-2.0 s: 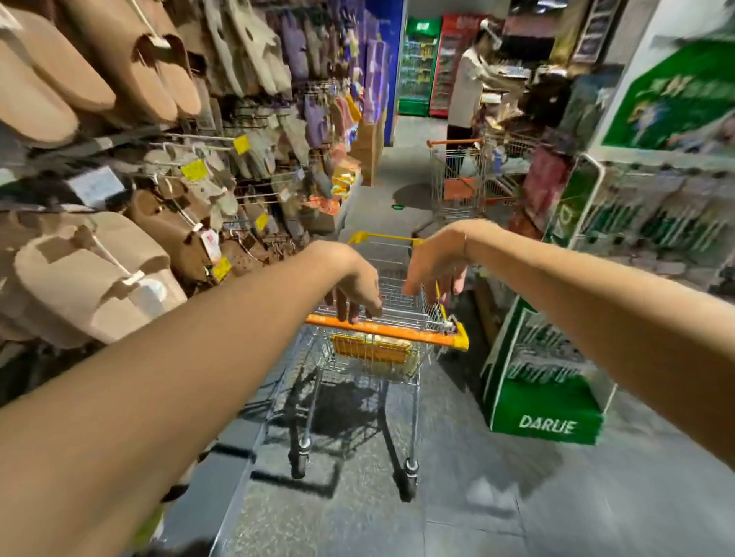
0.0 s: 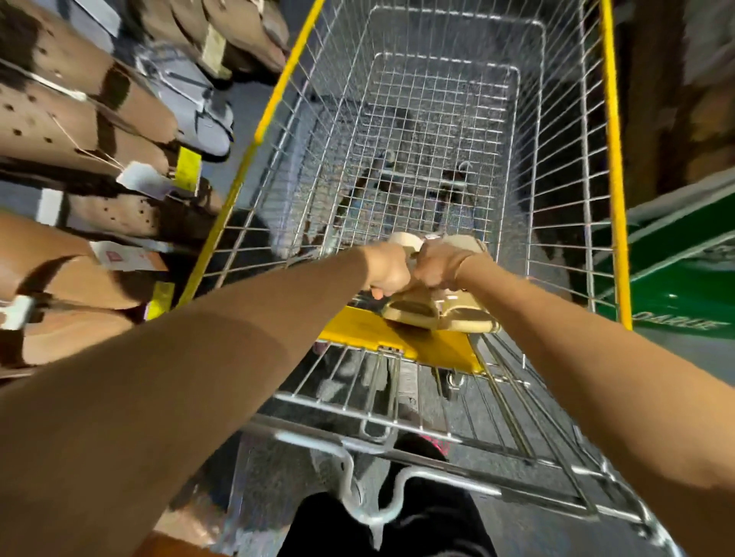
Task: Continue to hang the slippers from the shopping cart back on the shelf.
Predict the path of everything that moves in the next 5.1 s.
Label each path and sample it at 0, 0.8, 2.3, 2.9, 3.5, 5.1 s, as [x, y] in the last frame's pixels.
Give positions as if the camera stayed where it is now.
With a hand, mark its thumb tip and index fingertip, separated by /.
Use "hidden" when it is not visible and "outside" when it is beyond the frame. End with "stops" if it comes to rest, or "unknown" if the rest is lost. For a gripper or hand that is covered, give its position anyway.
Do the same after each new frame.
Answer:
pair of beige slippers: [442, 253] [445, 446] hidden hidden hidden hidden
left hand: [392, 277]/[391, 293] [448, 139]/[452, 131] unknown

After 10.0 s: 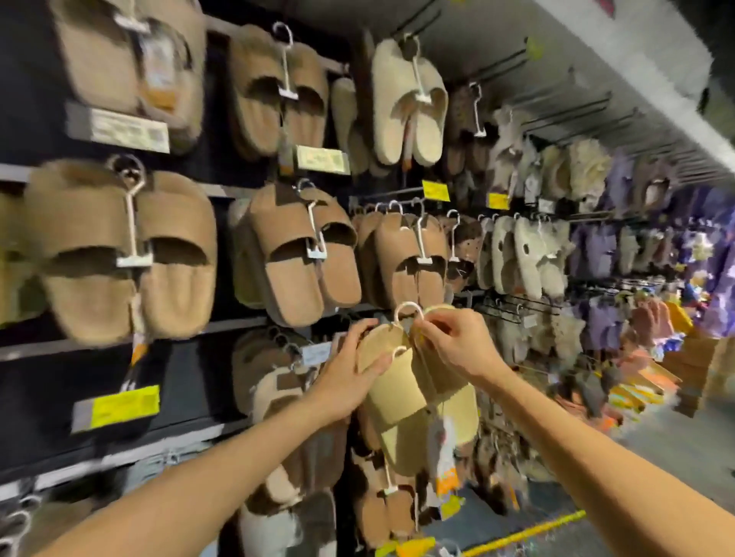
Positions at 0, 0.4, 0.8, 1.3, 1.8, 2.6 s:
pair of yellow slippers: [416, 388] [150, 287] outside outside outside outside
left hand: [391, 351]/[382, 321] [119, 182]/[127, 173] outside unknown
right hand: [417, 317]/[425, 343] [145, 179]/[148, 209] outside unknown

